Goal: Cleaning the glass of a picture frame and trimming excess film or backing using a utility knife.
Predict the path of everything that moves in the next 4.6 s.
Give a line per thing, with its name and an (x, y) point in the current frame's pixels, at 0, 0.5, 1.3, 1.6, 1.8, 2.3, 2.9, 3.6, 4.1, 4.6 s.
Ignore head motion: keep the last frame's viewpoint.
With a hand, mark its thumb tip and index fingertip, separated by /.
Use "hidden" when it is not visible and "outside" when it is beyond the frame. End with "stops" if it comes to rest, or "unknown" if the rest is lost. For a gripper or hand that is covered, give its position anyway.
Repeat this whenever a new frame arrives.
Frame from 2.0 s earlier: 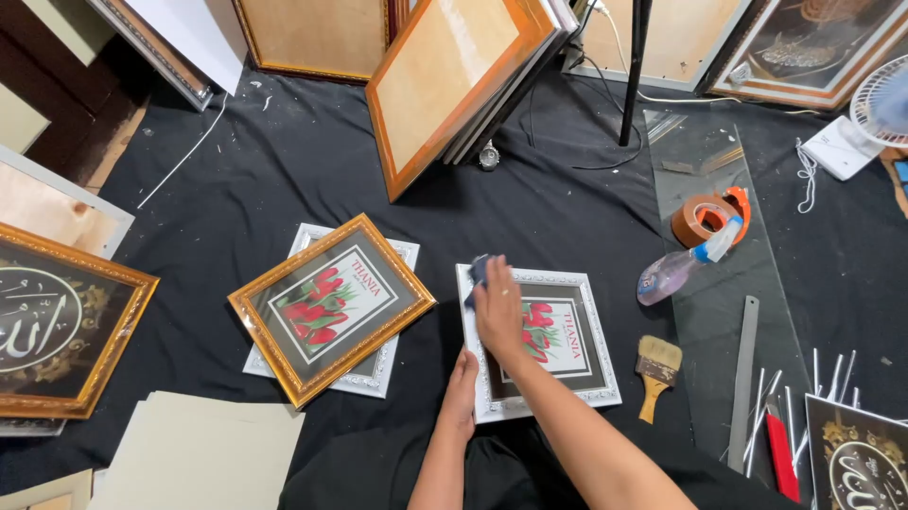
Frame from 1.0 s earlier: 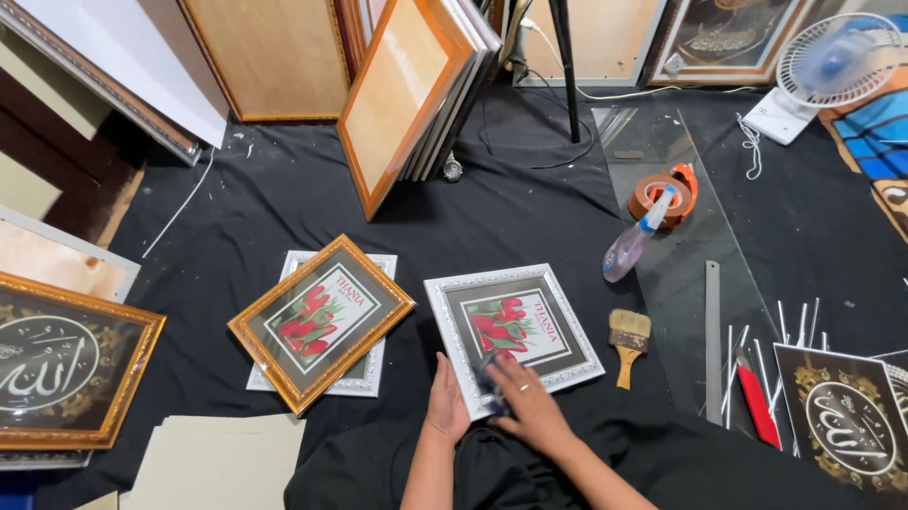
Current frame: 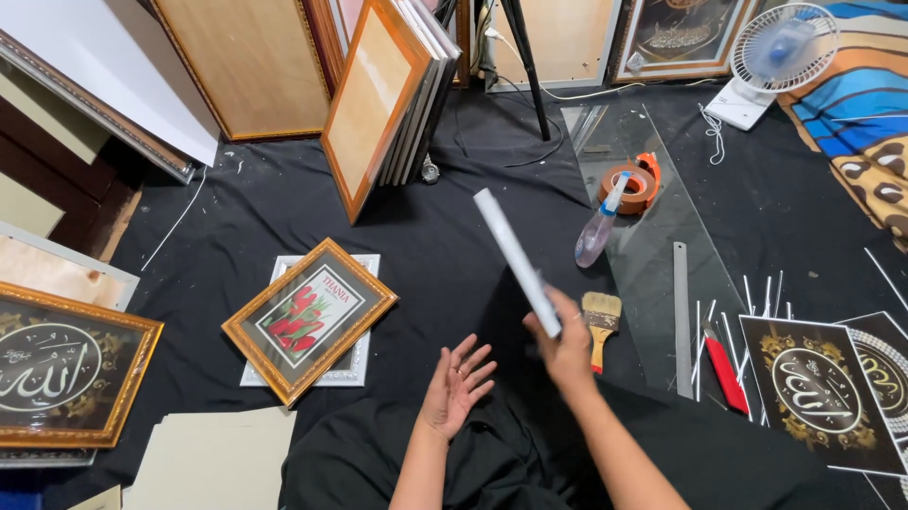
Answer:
white picture frame with tulip print and brown backing: (516, 262) (518, 301) (485, 307) stops
dark blue cleaning cloth: (536, 337) (566, 348) (537, 376) (559, 369) (600, 354) (627, 379) stops
wooden paintbrush with red tip: (600, 323) (600, 323) (600, 323) (600, 323) (600, 323) (597, 318) (581, 312) (447, 334) (545, 299) (431, 289)
left hand: (442, 350)/(473, 338) (448, 354)/(454, 351) (419, 351)/(421, 346) (419, 353)/(415, 344) (423, 350)/(405, 352) (430, 370)/(394, 351) (445, 377)/(398, 346) (444, 377)/(395, 344) (445, 376)/(397, 339) (445, 370)/(394, 337)
right hand: (530, 322)/(546, 290) (600, 319)/(582, 314) (543, 346)/(531, 360) (587, 343)/(556, 349) (618, 330)/(622, 330) (587, 360)/(609, 351) (606, 330)/(613, 320) (449, 344)/(452, 337) (565, 296)/(569, 296) (453, 278)/(453, 279)

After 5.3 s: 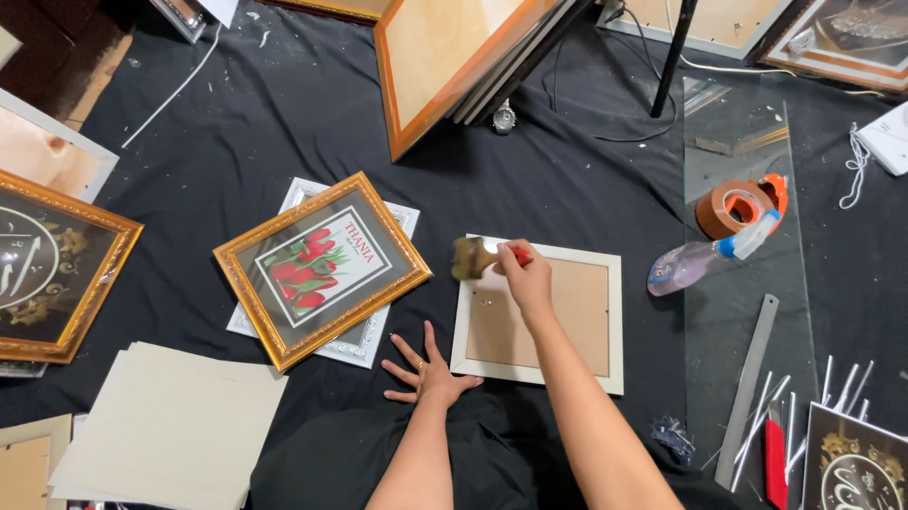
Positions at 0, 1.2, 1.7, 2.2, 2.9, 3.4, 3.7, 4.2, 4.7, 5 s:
wooden paintbrush with red tip: (482, 258) (657, 324) (567, 394) (610, 438) (723, 366) (706, 364) stops
clear spray bottle with blue nozzle: (701, 259) (701, 259) (701, 259) (701, 259) (701, 259) (701, 259) (701, 280) (594, 413) (648, 335) (695, 264)
right hand: (501, 247)/(499, 248) (645, 329)/(650, 330) (570, 376)/(566, 372) (582, 401)/(581, 400) (636, 385)/(648, 380) (696, 257)/(753, 261) (731, 251)/(745, 247) (588, 337)/(588, 353) (664, 295)/(677, 299) (700, 243)/(738, 249)

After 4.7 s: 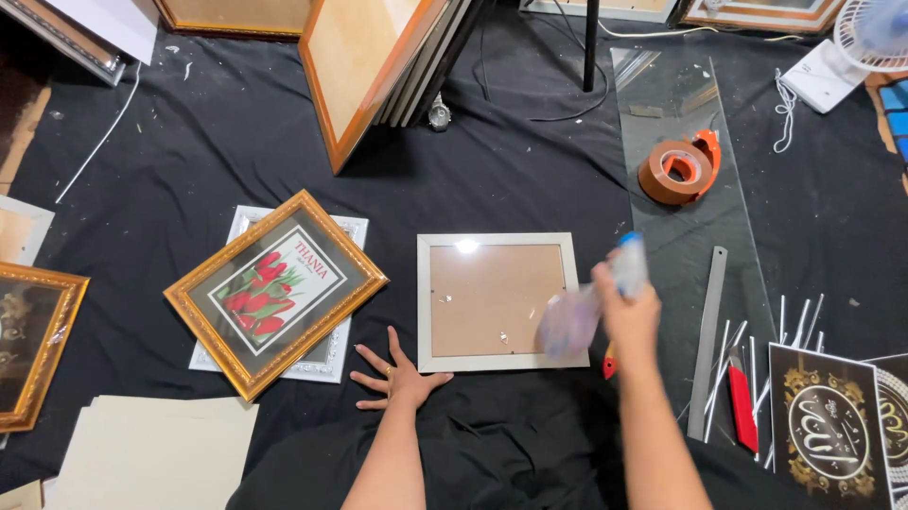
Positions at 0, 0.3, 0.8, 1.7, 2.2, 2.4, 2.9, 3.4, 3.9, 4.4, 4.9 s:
dark blue cleaning cloth: (641, 405) (641, 405) (629, 406) (410, 310) (515, 303) (430, 328) (488, 309) (548, 324) (458, 354) (447, 358) (507, 359)
clear spray bottle with blue nozzle: (587, 307) (632, 232) stops
left hand: (444, 376)/(388, 329) (446, 376)/(389, 328) (454, 377)/(392, 335) (438, 382)/(385, 335) (445, 381)/(386, 333) (441, 381)/(387, 333) (448, 371)/(386, 332) (443, 365)/(384, 335) (438, 365)/(384, 335) (408, 349)/(384, 338) (399, 350)/(382, 335)
right hand: (593, 266)/(611, 268) (632, 211)/(669, 212) (627, 413)/(642, 397) (419, 333)/(409, 304) (514, 314)/(516, 293) (431, 356)/(418, 330) (487, 321)/(485, 304) (553, 343)/(554, 320) (479, 369)/(457, 362) (468, 378)/(447, 358) (537, 378)/(521, 362)

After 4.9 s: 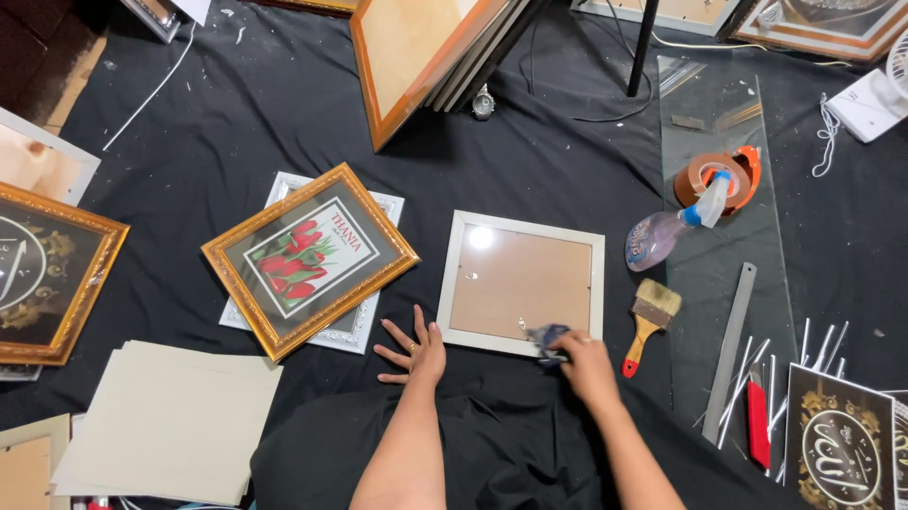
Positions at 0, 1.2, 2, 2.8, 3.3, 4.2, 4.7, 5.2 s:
dark blue cleaning cloth: (549, 341) (505, 337) (587, 353) (452, 262) (441, 318) (438, 317) (443, 225) (434, 320)
right hand: (565, 365)/(552, 348) (513, 361)/(502, 344) (594, 369)/(592, 354) (462, 276)/(454, 249) (451, 334)/(442, 311) (445, 341)/(441, 320) (456, 234)/(451, 215) (441, 343)/(438, 323)

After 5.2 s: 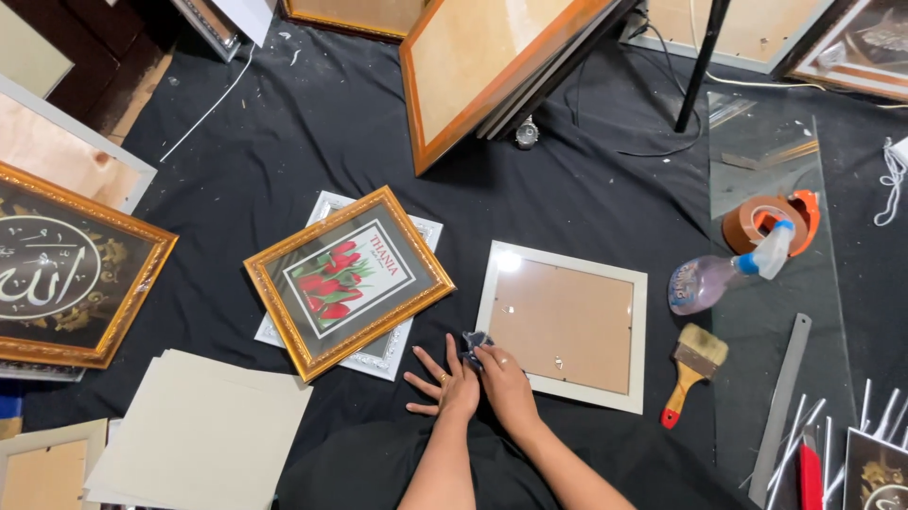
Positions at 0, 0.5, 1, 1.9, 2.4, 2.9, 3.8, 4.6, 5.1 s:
dark blue cleaning cloth: (475, 347) (488, 256) (479, 347) (476, 319) (476, 328) (499, 252) (509, 251) (523, 262) (611, 274)
right hand: (481, 372)/(479, 351) (502, 263)/(494, 246) (481, 378)/(477, 354) (489, 342)/(478, 314) (491, 344)/(476, 320) (513, 258)/(501, 249) (510, 270)/(505, 250) (523, 284)/(513, 262) (615, 298)/(612, 274)

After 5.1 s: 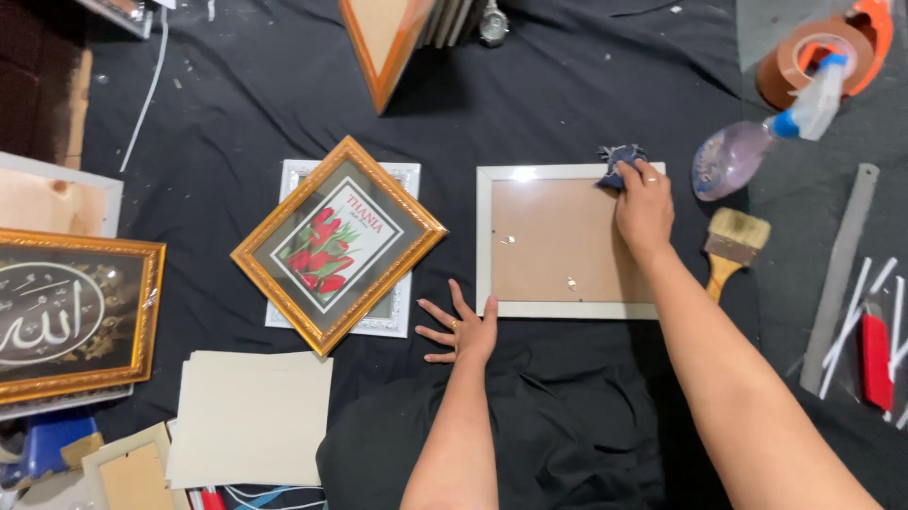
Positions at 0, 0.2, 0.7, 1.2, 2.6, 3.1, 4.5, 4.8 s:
dark blue cleaning cloth: (619, 166) (622, 191) (641, 264) (645, 180) (653, 271) (639, 169) (521, 302) (623, 292)
left hand: (489, 296)/(449, 284) (487, 296)/(447, 283) (485, 293)/(445, 280) (485, 294)/(446, 281) (486, 293)/(449, 280) (489, 291)/(449, 281) (466, 288)/(444, 277) (469, 286)/(446, 277)
right hand: (627, 192)/(620, 165) (622, 220)/(619, 193) (652, 291)/(645, 263) (648, 207)/(645, 183) (660, 301)/(655, 268) (649, 188)/(640, 165) (549, 324)/(526, 317) (637, 320)/(622, 303)

